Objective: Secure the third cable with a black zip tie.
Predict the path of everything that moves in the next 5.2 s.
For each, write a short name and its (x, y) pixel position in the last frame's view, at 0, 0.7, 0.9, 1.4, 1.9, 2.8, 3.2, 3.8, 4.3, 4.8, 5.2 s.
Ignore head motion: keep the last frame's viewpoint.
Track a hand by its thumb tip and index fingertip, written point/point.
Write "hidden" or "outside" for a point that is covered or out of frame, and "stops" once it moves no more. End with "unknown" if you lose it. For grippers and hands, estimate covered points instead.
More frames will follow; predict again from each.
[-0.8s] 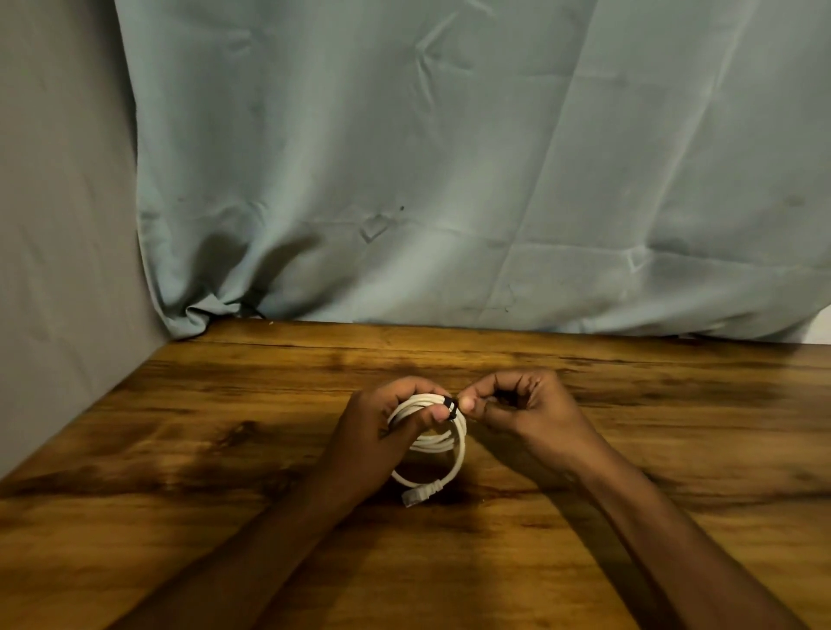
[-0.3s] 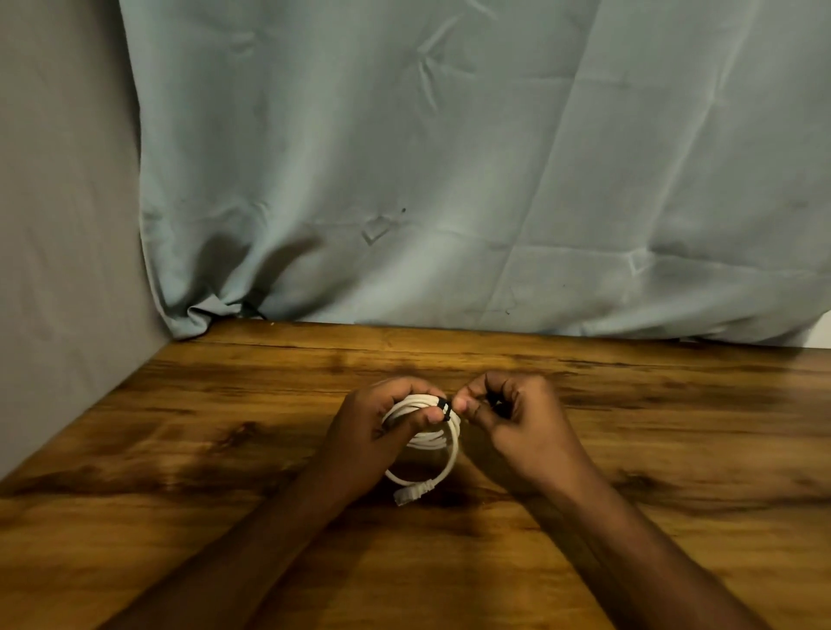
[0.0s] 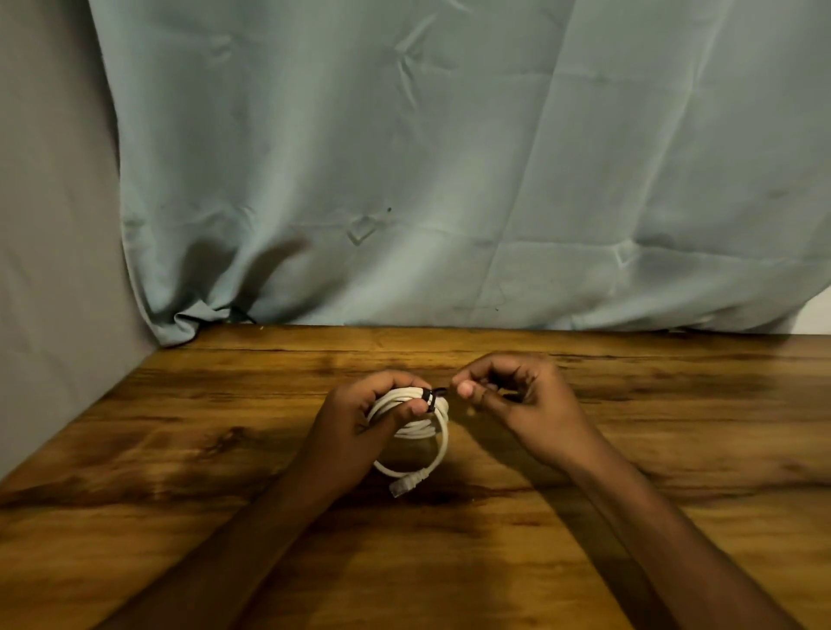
coiled white cable: (409, 431) (413, 438) (406, 434) (411, 435) (410, 432) (402, 428) (401, 405) (411, 407) (417, 412) (412, 412) (407, 409)
left hand: (421, 402)/(429, 388) (429, 405)/(435, 393) (424, 402)/(430, 391) (425, 408)/(433, 395) (424, 404)/(429, 392) (425, 405)/(425, 377) (433, 409)/(423, 355) (432, 415)/(433, 368) (437, 425)/(439, 376) (421, 418)/(438, 392) (418, 423)/(437, 389)
right hand: (459, 388)/(451, 379) (447, 394)/(440, 400) (440, 394)/(434, 398) (452, 398)/(449, 401) (448, 396)/(444, 399) (436, 392)/(430, 397) (419, 403)/(424, 392) (428, 398)/(430, 403) (433, 399)/(436, 400) (424, 403)/(437, 412) (419, 413)/(417, 406)

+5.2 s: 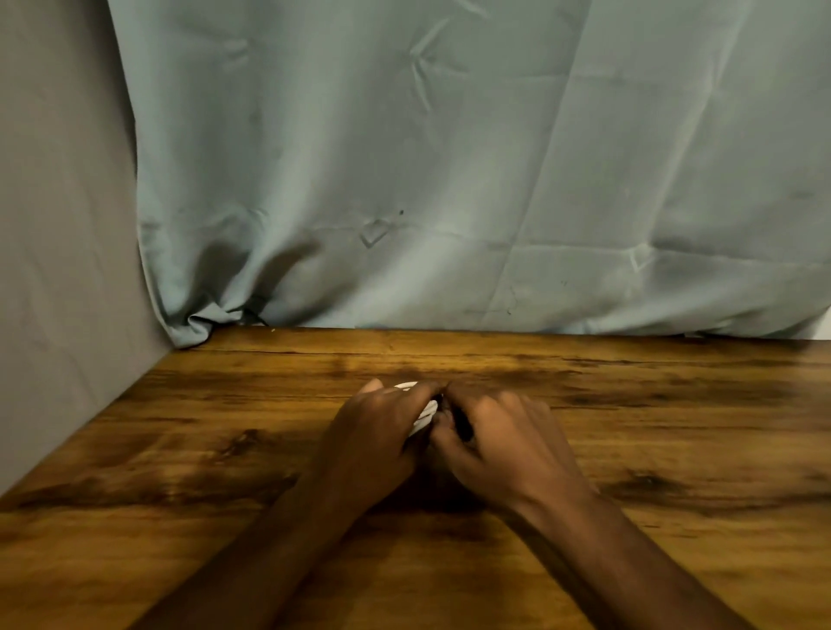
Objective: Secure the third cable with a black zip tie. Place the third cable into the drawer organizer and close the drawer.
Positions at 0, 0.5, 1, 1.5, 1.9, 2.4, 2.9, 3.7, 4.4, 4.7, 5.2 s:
coiled white cable: (421, 413) (418, 421) (411, 423) (415, 424) (408, 413) (460, 439) outside hidden hidden hidden hidden
black zip tie: hidden hidden hidden hidden hidden (453, 386) outside hidden hidden hidden hidden
left hand: (432, 427)/(451, 394) (442, 426)/(448, 407) (448, 426)/(446, 398) (451, 430)/(451, 403) (449, 406)/(448, 408) (457, 396)/(439, 385) outside unknown
right hand: (434, 418)/(431, 410) (434, 405)/(443, 419) (431, 420)/(431, 407) (434, 404)/(435, 403) (434, 396)/(434, 402) (502, 453)/(494, 406) outside unknown

